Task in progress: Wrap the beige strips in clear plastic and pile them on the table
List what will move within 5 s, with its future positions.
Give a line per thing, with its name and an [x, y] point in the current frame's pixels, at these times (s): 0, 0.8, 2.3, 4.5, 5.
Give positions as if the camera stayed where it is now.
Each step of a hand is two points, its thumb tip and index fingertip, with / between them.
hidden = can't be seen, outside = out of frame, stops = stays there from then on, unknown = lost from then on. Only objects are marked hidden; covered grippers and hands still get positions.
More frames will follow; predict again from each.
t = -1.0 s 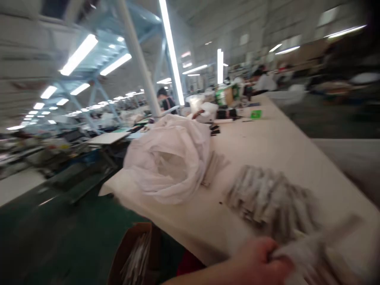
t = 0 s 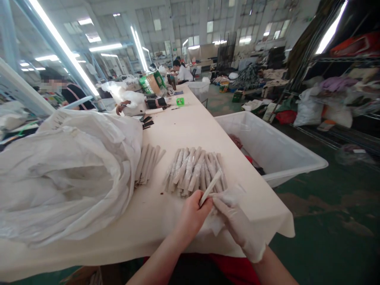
bunch of beige strips: [208, 191] [204, 202] [208, 174] [188, 174] [206, 179]
clear plastic wrap piece: [226, 206] [236, 194] [242, 202] [238, 187] [240, 188]
left hand: [210, 200]/[207, 206] [202, 210]/[199, 209] [213, 183]/[212, 180] [193, 192]/[192, 195] [202, 201]/[204, 194]
right hand: [219, 193]/[212, 192] [216, 193]/[214, 196] [243, 182]/[236, 177] [226, 182]/[223, 181] unknown

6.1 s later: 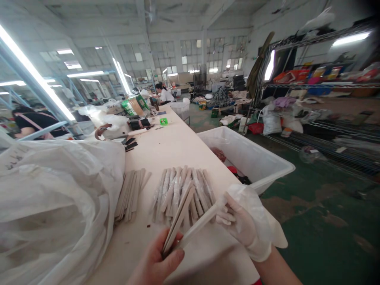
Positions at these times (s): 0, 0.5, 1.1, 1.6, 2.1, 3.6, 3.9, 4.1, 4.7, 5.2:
bunch of beige strips: [179, 219] [178, 229] [180, 233] [177, 234] [192, 231] [189, 194] [200, 203] [197, 201] [193, 201] [194, 220]
clear plastic wrap piece: [237, 198] [233, 204] [231, 210] [229, 210] [238, 214] [224, 214] [224, 216] [224, 218] [220, 224] [231, 208]
left hand: [182, 250]/[179, 243] [177, 265]/[175, 257] [173, 268]/[172, 261] [171, 266]/[172, 258] [181, 260]/[181, 252] [193, 206]/[194, 210] [203, 220]/[203, 222] [204, 221]/[202, 223] [198, 224]/[196, 226] [192, 244]/[191, 238]
right hand: [226, 195]/[226, 208] [223, 203]/[231, 223] [223, 210]/[234, 225] [221, 210]/[234, 227] [208, 220]/[215, 232] [217, 199]/[211, 199] unknown

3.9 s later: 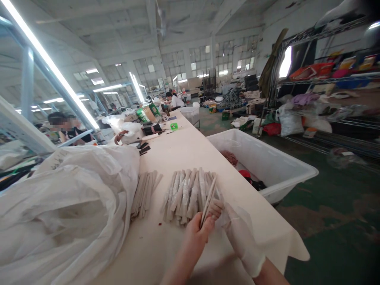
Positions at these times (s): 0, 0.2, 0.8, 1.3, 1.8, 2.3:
bunch of beige strips: [208, 202] [204, 200] [201, 200] [202, 217] [206, 226] [212, 221]
clear plastic wrap piece: [231, 215] [231, 217] [227, 223] [237, 208] [238, 210] [230, 209]
left hand: [210, 218]/[211, 220] [212, 219]/[209, 221] [205, 222]/[204, 224] [199, 238]/[198, 233] [196, 246]/[198, 239] [204, 240]/[205, 242]

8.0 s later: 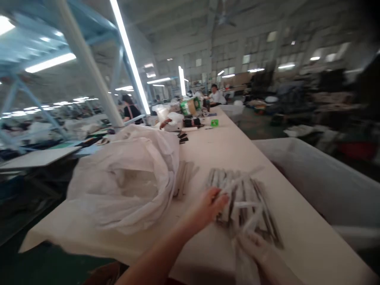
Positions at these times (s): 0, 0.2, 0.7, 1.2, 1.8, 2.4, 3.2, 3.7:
bunch of beige strips: [229, 188] [230, 205] [235, 219] [252, 206] [243, 225] [260, 229] [255, 225] [211, 185]
clear plastic wrap piece: [246, 230] [273, 216] [276, 219] [281, 232] [331, 231] [267, 228] [252, 230] [211, 186]
left hand: [228, 202]/[229, 206] [220, 211]/[220, 219] [246, 227]/[240, 221] [247, 224]/[245, 226] [229, 232]/[228, 230] [237, 240]/[237, 229] [243, 233]/[241, 239] [207, 197]/[205, 190]
right hand: [238, 225]/[230, 226] [263, 212]/[253, 208] [262, 213]/[257, 216] [272, 219]/[266, 225] [285, 216]/[285, 233] [253, 230]/[252, 244] [274, 223]/[252, 217] [273, 222]/[256, 218]

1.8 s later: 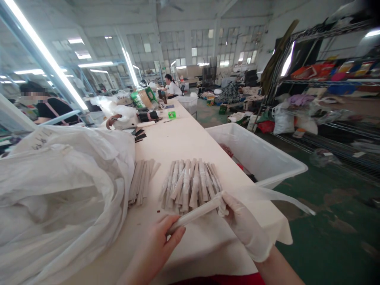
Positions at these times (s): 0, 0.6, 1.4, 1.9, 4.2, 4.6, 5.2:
bunch of beige strips: [195, 215] [209, 211] [205, 210] [168, 182] hidden hidden hidden
clear plastic wrap piece: [249, 195] [213, 208] [202, 215] [168, 184] hidden hidden hidden
translucent plastic wrap piece: hidden hidden hidden hidden [41, 225] [160, 229] [168, 240]
left hand: [183, 227]/[183, 225] [191, 231]/[192, 219] [196, 222]/[196, 226] [164, 196]/[164, 189] [44, 225]/[41, 230] [149, 231]/[149, 234] [173, 229]/[170, 225]
right hand: [224, 193]/[225, 208] [201, 217]/[204, 228] [216, 203]/[202, 202] [219, 200]/[209, 199] unknown

